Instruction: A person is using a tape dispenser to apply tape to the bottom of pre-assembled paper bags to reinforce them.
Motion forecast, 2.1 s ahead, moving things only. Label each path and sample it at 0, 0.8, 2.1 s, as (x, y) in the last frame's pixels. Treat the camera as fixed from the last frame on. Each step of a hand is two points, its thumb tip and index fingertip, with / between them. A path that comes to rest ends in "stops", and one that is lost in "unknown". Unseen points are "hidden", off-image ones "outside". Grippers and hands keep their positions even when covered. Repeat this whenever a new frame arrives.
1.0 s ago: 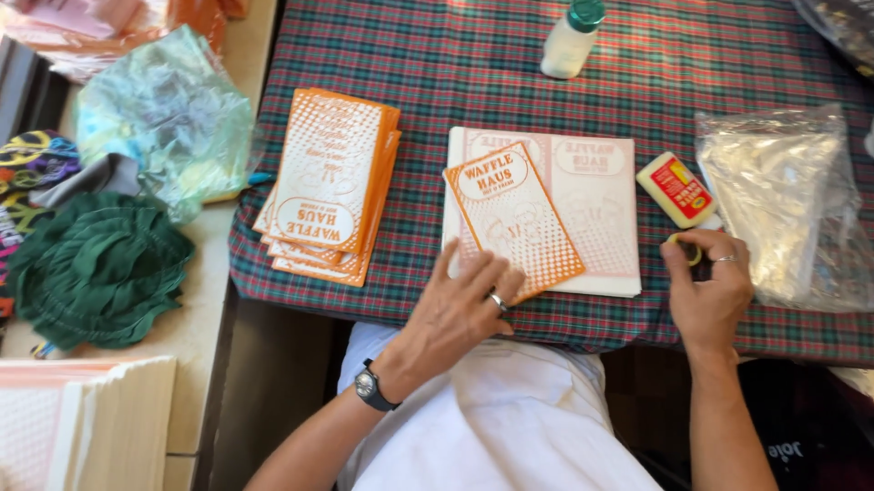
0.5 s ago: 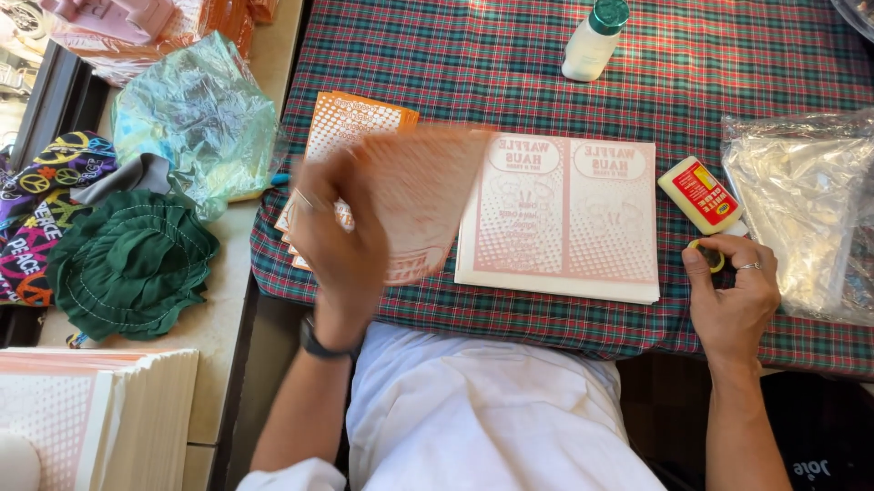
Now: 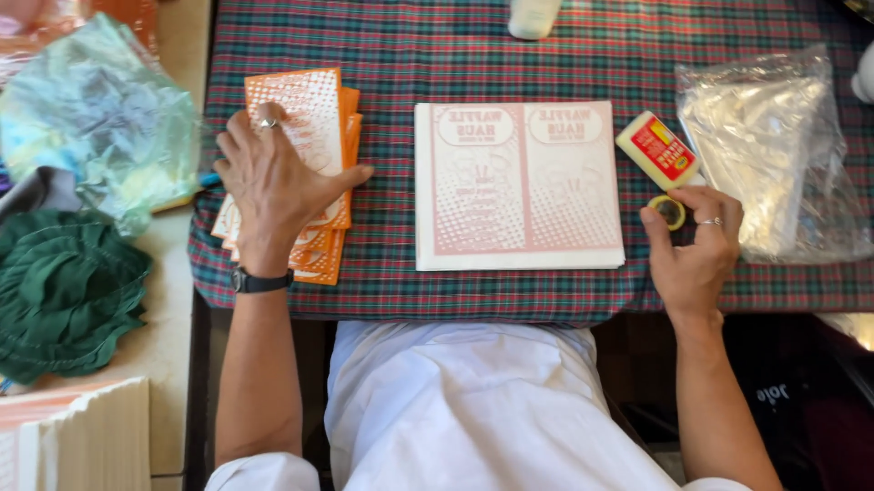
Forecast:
left hand: (373, 173)/(270, 112) (443, 279)/(421, 205) (449, 277)/(413, 207)
right hand: (650, 207)/(673, 193) (586, 273)/(610, 224) (518, 165)/(540, 105)

